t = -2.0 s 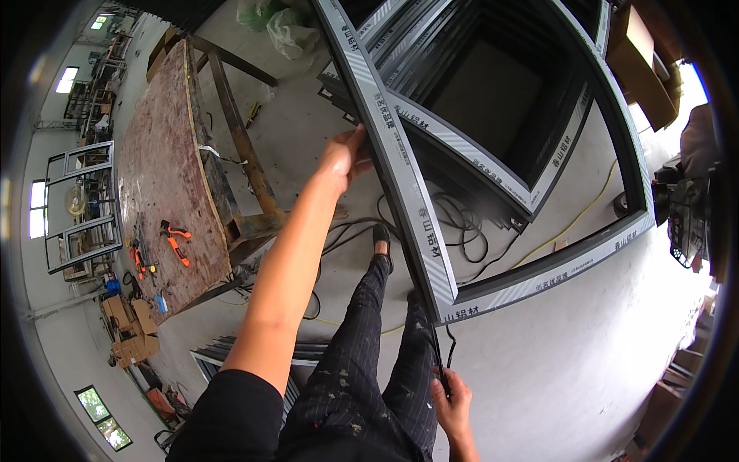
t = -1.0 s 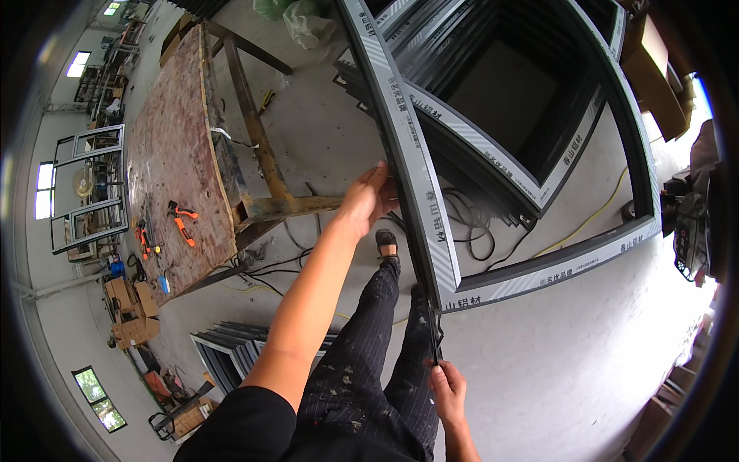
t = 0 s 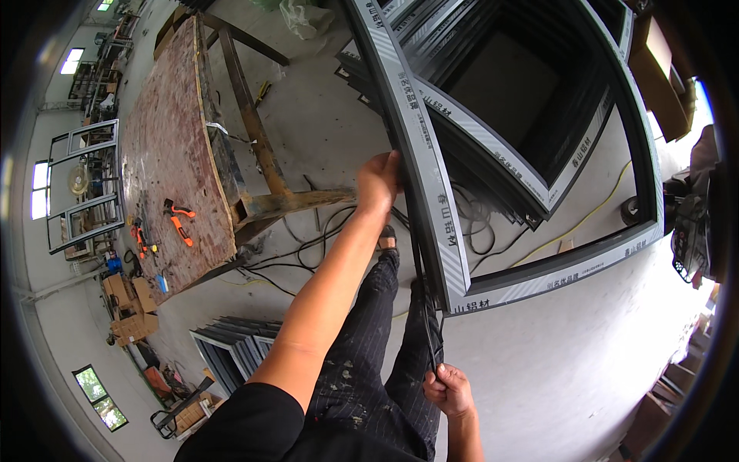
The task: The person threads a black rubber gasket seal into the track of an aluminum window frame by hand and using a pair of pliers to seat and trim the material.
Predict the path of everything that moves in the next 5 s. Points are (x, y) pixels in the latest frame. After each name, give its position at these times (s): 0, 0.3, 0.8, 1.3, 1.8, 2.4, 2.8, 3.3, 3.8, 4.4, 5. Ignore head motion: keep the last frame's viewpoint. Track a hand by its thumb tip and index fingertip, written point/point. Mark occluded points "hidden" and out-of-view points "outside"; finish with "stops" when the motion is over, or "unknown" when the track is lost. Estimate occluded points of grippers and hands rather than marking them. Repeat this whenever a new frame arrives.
gray aluminum window frame: (510, 141) (511, 138) (513, 143) (516, 149) (514, 152) (512, 145) (513, 131) (508, 121) (490, 108) (485, 103) (491, 94)
black rubber gasket strip: (432, 346) (431, 343) (437, 341) (442, 341) (440, 339) (441, 337) (427, 325) (411, 311) (378, 280) (369, 289) (380, 249)
left hand: (395, 148)/(406, 160) (402, 162)/(412, 170) (407, 183)/(415, 188) (412, 211)/(420, 216) (417, 234)/(421, 239) (418, 243)/(427, 248) (384, 106)/(392, 118) (406, 227)/(414, 232) (381, 204)/(389, 209) (385, 218)/(390, 232) (396, 250)/(404, 256)
right hand: (444, 365)/(432, 381) (441, 364)/(430, 377) (439, 365)/(433, 375) (447, 360)/(436, 373) (447, 359)/(437, 371) (449, 357)/(441, 368) (437, 347)/(429, 361) (410, 336)/(403, 345) (377, 315)/(374, 314) (365, 308)/(363, 308) (342, 294)/(345, 284)

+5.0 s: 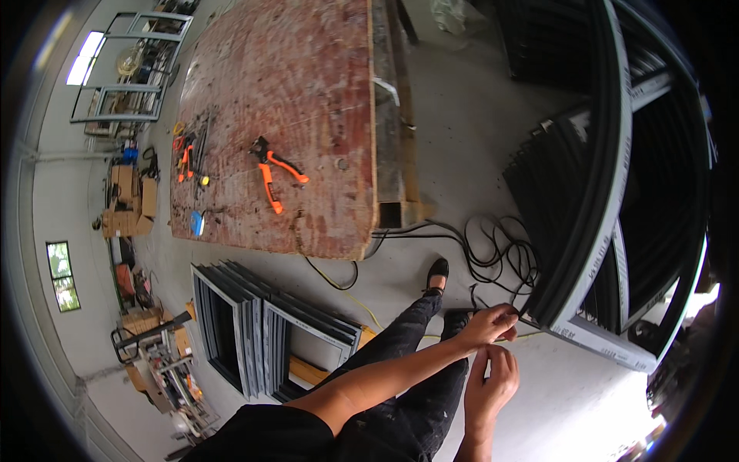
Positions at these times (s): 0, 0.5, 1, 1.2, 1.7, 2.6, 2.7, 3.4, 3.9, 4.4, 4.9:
black rubber gasket strip: (515, 316) (530, 325) (518, 319) (517, 326) (500, 322) (511, 321) stops
large orange-handled cutting pliers: (274, 170) (284, 169) (358, 257) (472, 350) (508, 372) (526, 354) (525, 353) (496, 432) (510, 394) (521, 350) (523, 346)
left hand: (518, 316)/(516, 321) (515, 340)/(519, 341) (514, 332)/(517, 332) (501, 329)/(502, 327) (498, 320)/(497, 323) (508, 327)/(506, 324) stops
right hand: (478, 352)/(485, 344) (270, 183)/(271, 153) (359, 296)/(365, 240) (453, 374)/(447, 343) (500, 391)/(508, 361) (522, 368)/(527, 343) (523, 368)/(527, 343) (490, 448)/(476, 432) (501, 401)/(493, 380) (514, 360)/(521, 347) (517, 350)/(524, 345)

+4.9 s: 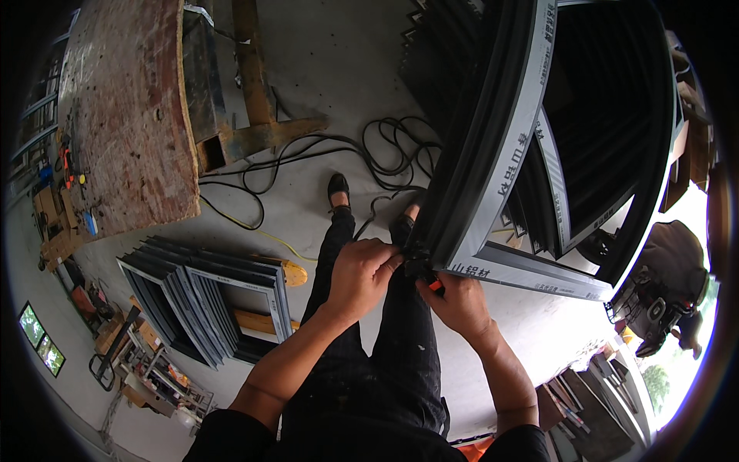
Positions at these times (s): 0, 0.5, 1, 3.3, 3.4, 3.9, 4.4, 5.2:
gray aluminum window frame: (566, 144) (566, 144) (566, 144) (566, 144) (566, 144) (566, 144) (588, 115) (607, 106)
black rubber gasket strip: (404, 251) (403, 251) (402, 243) (388, 264) (390, 262) (422, 259) (422, 251) (404, 243)
large orange-handled cutting pliers: (430, 278) (424, 279) (409, 322) (130, 172) stops
left hand: (398, 257)/(397, 254) (397, 255)/(393, 254) (400, 248)/(402, 252) (402, 226)/(399, 223) (403, 228)/(400, 226) (401, 235)/(400, 237) (399, 241)/(396, 239) (384, 229)/(387, 231)
right hand: (423, 284)/(431, 276) (426, 283)/(433, 276) (403, 328)/(413, 316) (390, 278)/(379, 290) (392, 276)/(378, 285) (428, 272)/(438, 267) (432, 259)/(441, 257) (422, 254)/(427, 248)

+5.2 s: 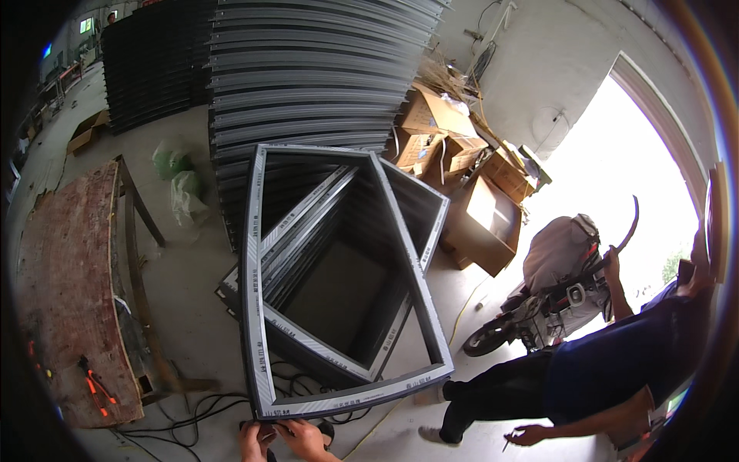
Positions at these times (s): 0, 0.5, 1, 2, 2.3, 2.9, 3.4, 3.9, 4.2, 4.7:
gray aluminum window frame: (335, 280) (339, 281) (338, 281) (337, 286) (335, 284) (318, 289) (324, 304) (321, 311) (322, 314) (327, 296)
black rubber gasket strip: (270, 425) (270, 423) (271, 422) (335, 405) (294, 416) (281, 385) (279, 412) (282, 402) (281, 402) (311, 430)
left hand: (257, 422)/(260, 424) (258, 420)/(259, 422) (264, 419)/(263, 419) (254, 419)/(259, 419) (214, 396)/(217, 397) (198, 342)/(208, 347) (204, 346)/(213, 351) (211, 357)/(218, 361) (210, 357)/(216, 360) (304, 435)/(302, 423)
right hand: (280, 425)/(281, 421) (277, 425)/(278, 419) (275, 427)/(276, 420) (386, 377)/(396, 378) (353, 407)/(363, 409) (341, 401)/(340, 390) (327, 452)/(331, 440) (336, 424)/(340, 421) (335, 420)/(338, 418) (316, 435)/(318, 429)

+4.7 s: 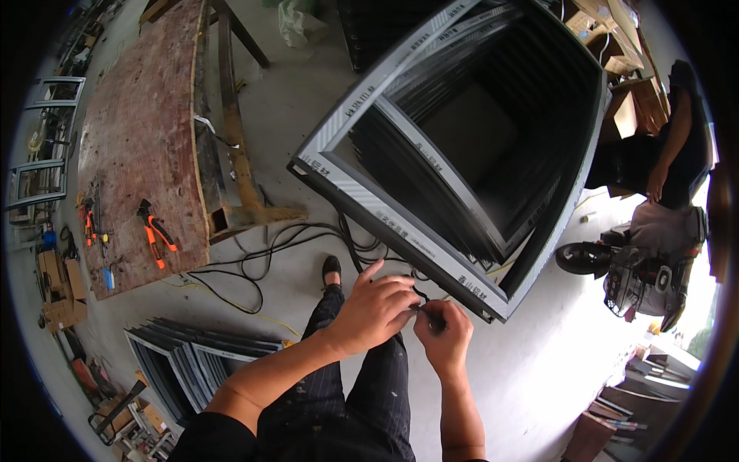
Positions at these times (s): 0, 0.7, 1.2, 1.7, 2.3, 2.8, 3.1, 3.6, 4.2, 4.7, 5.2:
black rubber gasket strip: (420, 307) (347, 281) (359, 287) (376, 273) (417, 305) (411, 300) (404, 303) (376, 298) (371, 297) (367, 256) (346, 261)
large orange-handled cutting pliers: (156, 231) (156, 231) (163, 226) (178, 208) (445, 347) (396, 335) (387, 326) (378, 316) (371, 314) (392, 304) (177, 259)
left hand: (411, 313)/(416, 297) (359, 322)/(355, 316) (359, 311)/(356, 309) (376, 320)/(375, 315) (405, 307)/(402, 298) (402, 301)/(396, 293) (391, 303)/(386, 298) (361, 298)/(354, 287) (355, 293)/(350, 285) (353, 285)/(347, 272) (368, 317)/(381, 310)
right hand: (422, 314)/(428, 308) (180, 244)/(176, 227) (179, 237)/(177, 217) (202, 239)/(204, 209) (420, 356)/(424, 347) (383, 355)/(387, 338) (372, 339)/(378, 323) (369, 322)/(380, 314) (355, 314)/(370, 313) (373, 302)/(378, 314) (176, 252)/(174, 265)

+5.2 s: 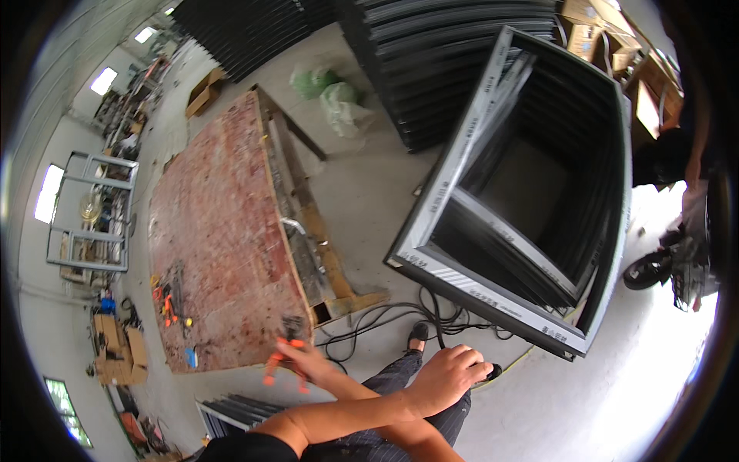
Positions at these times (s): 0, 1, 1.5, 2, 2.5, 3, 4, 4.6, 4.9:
gray aluminum window frame: (529, 199) (529, 199) (541, 187) stops
black rubber gasket strip: (456, 335) (472, 322) (473, 322) (469, 321) (467, 319) (468, 318) (482, 326) (490, 329) (493, 332)
large orange-handled cutting pliers: (290, 350) (263, 304) stops
left hand: (479, 376)/(490, 369) (447, 321)/(445, 322) (420, 287)/(423, 284) (396, 275)/(405, 274) (387, 271)/(393, 264) (400, 275)/(403, 270) (437, 293)/(439, 290) (461, 307)/(460, 301) (464, 310)/(464, 307)
right hand: (288, 344)/(284, 355) (506, 338)/(500, 334) (510, 340)/(505, 338) (513, 340)/(510, 338) (513, 341)/(512, 337) (509, 342)/(515, 337) stops

